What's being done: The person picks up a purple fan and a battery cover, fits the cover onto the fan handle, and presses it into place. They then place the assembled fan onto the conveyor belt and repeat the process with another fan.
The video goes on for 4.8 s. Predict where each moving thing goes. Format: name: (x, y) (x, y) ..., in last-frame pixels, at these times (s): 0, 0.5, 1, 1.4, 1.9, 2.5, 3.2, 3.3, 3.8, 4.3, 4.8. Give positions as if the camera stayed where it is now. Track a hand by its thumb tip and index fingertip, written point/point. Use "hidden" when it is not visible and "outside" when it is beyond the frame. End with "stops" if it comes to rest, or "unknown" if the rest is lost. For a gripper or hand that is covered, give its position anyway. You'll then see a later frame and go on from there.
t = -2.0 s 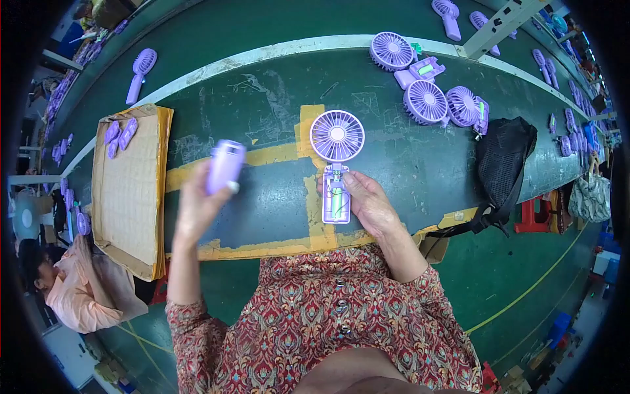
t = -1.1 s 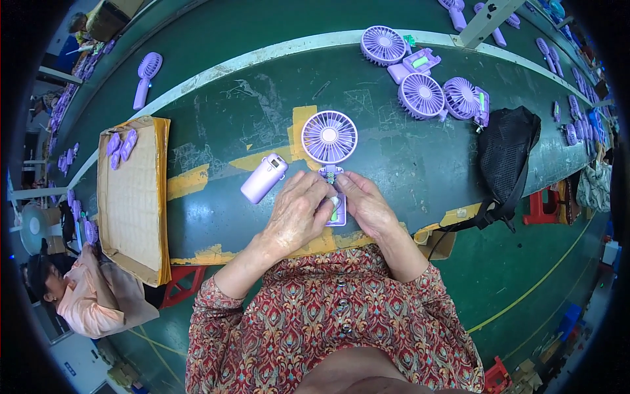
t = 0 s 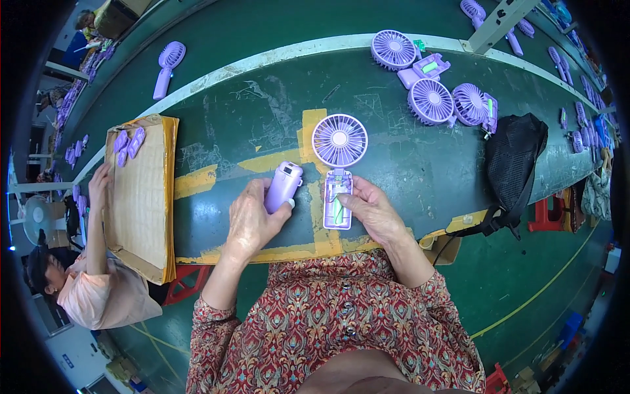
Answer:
purple handheld fan: (340, 167) (341, 168) (340, 167) (339, 168) (339, 167) (334, 167) (333, 170) (332, 170) (346, 166) (360, 151) outside
purple battery cover: (282, 187) (288, 181) (288, 181) (288, 180) (326, 201) (326, 202) (329, 203) (330, 203) (336, 202) (344, 188) (303, 5)
left hand: (285, 209)/(270, 187) (321, 222)/(324, 204) (328, 224)/(332, 202) (278, 200)/(269, 171) (328, 225)/(309, 189) (330, 224)/(308, 188) (334, 230)/(313, 190) (333, 230)/(314, 191) (343, 219)/(336, 213) (345, 205)/(345, 201) (306, 22)/(288, 10)
right hand: (339, 197)/(332, 180) (340, 196)/(333, 179) (341, 197)/(334, 178) (339, 198)/(332, 179) (335, 195)/(332, 175) (340, 203)/(328, 174) (336, 203)/(334, 175) (332, 197)/(329, 174) (345, 193)/(337, 172) (349, 174)/(341, 158) (394, 113)/(410, 88)

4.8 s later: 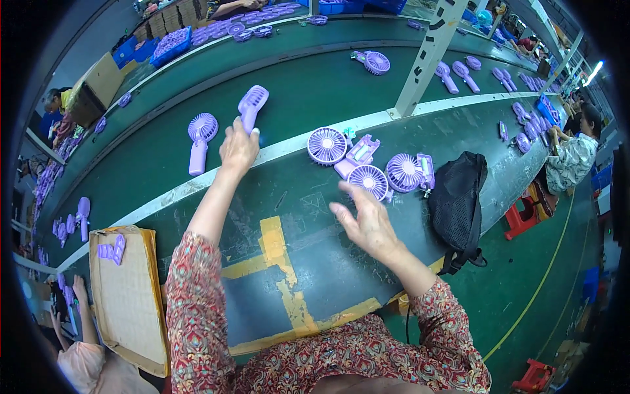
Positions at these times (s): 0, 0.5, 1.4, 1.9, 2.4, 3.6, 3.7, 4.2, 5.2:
purple handheld fan: (251, 109) (273, 99) stops
purple battery cover: (248, 121) (270, 116) stops
purple handheld fan: (341, 148) (335, 156) (251, 235) (275, 224) (269, 227) (265, 232) (263, 230) (235, 263) (235, 265)
left hand: (254, 132)/(237, 121) (324, 164)/(314, 156) (264, 251)/(257, 231) (271, 242)/(257, 219) (262, 236)/(243, 218) (260, 243)/(240, 223) (255, 242)/(237, 223) (224, 262)/(206, 229) (215, 254)/(210, 226)
right hand: (336, 208)/(346, 182) (330, 185)/(340, 156) (275, 198)/(259, 182) (294, 192)/(297, 187) (294, 194)/(297, 190) (292, 207)/(292, 203) (298, 193)/(293, 202) (278, 254)/(277, 256) (296, 254)/(282, 255)

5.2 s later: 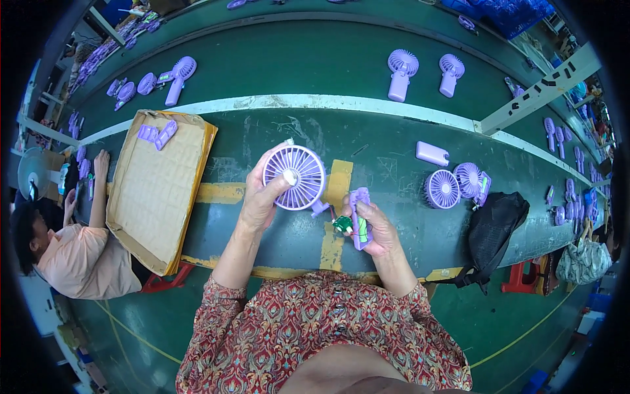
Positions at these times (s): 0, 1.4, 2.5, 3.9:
purple handheld fan: (317, 194) (338, 189) (342, 184) (349, 190)
left hand: (291, 175)/(289, 146) (330, 198)/(323, 181) (330, 202)/(330, 206) (339, 208)/(334, 202)
right hand: (360, 205)/(344, 200) (341, 202)/(334, 203) (347, 192)/(340, 196) (361, 194)/(351, 196)

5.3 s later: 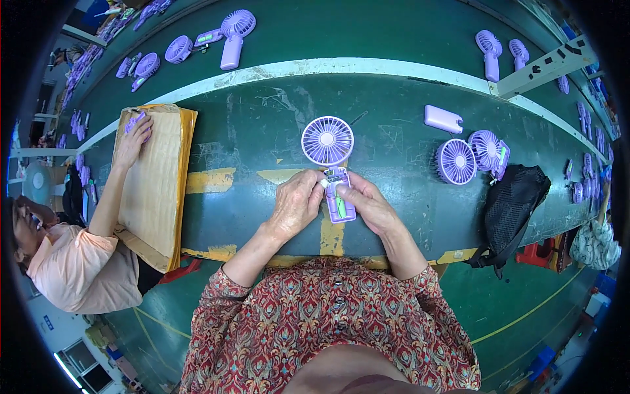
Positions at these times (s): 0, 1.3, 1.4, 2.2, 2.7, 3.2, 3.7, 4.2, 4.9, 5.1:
purple battery cover: hidden (199, 172) (199, 172) (199, 172) (194, 169) (278, 196) (293, 190) (280, 179) (265, 188) (262, 190)
left hand: (320, 184)/(320, 180) (326, 198)/(336, 181) (327, 198)/(336, 181) (253, 190)/(253, 176) (196, 183)/(191, 179) (274, 189)/(273, 186) (304, 196)/(288, 163) (271, 201)/(270, 173) (273, 202)/(244, 177) (269, 206)/(249, 193)

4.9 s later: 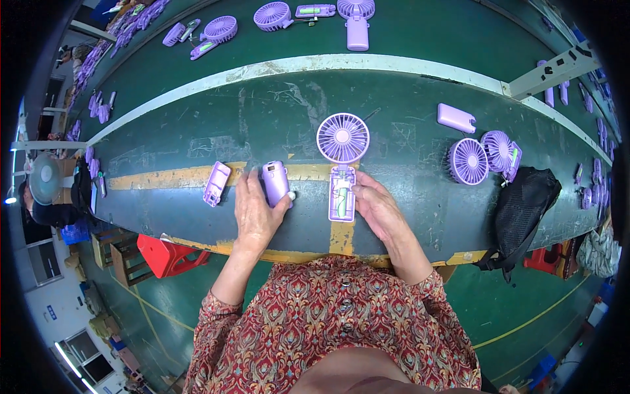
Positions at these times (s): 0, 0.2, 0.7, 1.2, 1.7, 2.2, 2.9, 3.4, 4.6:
purple handheld fan: (343, 164) (340, 164) (339, 164) (333, 165) (331, 168) (342, 170) (367, 164) (377, 118) (371, 10)
purple battery cover: (276, 183) (273, 185) (290, 186) (328, 196) (332, 197) (339, 196) (350, 194) (375, 150) hidden
purple handheld fan: (216, 34) (216, 34) (216, 34) (216, 34) (216, 34) (216, 34) (216, 34) (216, 34) (292, 9)
left hand: (284, 197)/(255, 171) (279, 201)/(259, 187) (290, 208)/(271, 186) (331, 216)/(313, 179) (336, 218)/(317, 184) (343, 223)/(325, 184) (347, 211)/(342, 197) (345, 187)/(341, 175) (325, 161)/(324, 155)
right hand: (354, 187)/(344, 171) (352, 188)/(341, 171) (353, 190)/(341, 171) (350, 192)/(339, 173) (345, 194)/(337, 171) (338, 185)/(335, 171) (352, 186)/(348, 166) (364, 139)/(366, 125) (323, 3)/outside

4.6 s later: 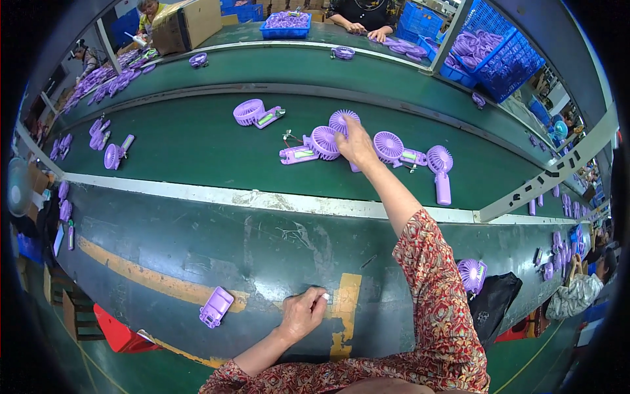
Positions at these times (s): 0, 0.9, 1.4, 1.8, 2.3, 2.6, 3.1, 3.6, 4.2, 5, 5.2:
purple handheld fan: (315, 147) (353, 304) (319, 325) (320, 310) (322, 304) (322, 304) (322, 304) (322, 304) (320, 299) (324, 313) (338, 315)
purple handheld fan: (398, 151) (398, 151) (398, 151) (398, 151) (412, 152) (425, 154) (448, 198) (480, 246) (486, 261) stops
purple handheld fan: (256, 113) (256, 113) (256, 113) (256, 113) (256, 113) (329, 118) (321, 138) (439, 248) (423, 268) stops
left hand: (325, 298)/(323, 293) (351, 331)/(326, 291) (298, 335)/(286, 313) (281, 293)/(271, 276) (286, 145)/(285, 114) (305, 124)/(302, 100) (300, 132)/(294, 125) (418, 251)/(418, 233) (301, 285)/(284, 253) (305, 317)/(296, 280) (317, 321)/(314, 289)
right hand: (336, 137)/(348, 116) (340, 300)/(333, 287) (353, 291)/(344, 272) (363, 303)/(364, 290) (431, 166)/(438, 166) (437, 164)/(441, 169) (459, 213)/(459, 213) (487, 261)/(489, 260) (366, 325)/(367, 307) (373, 307)/(363, 315) (391, 299)/(380, 302)

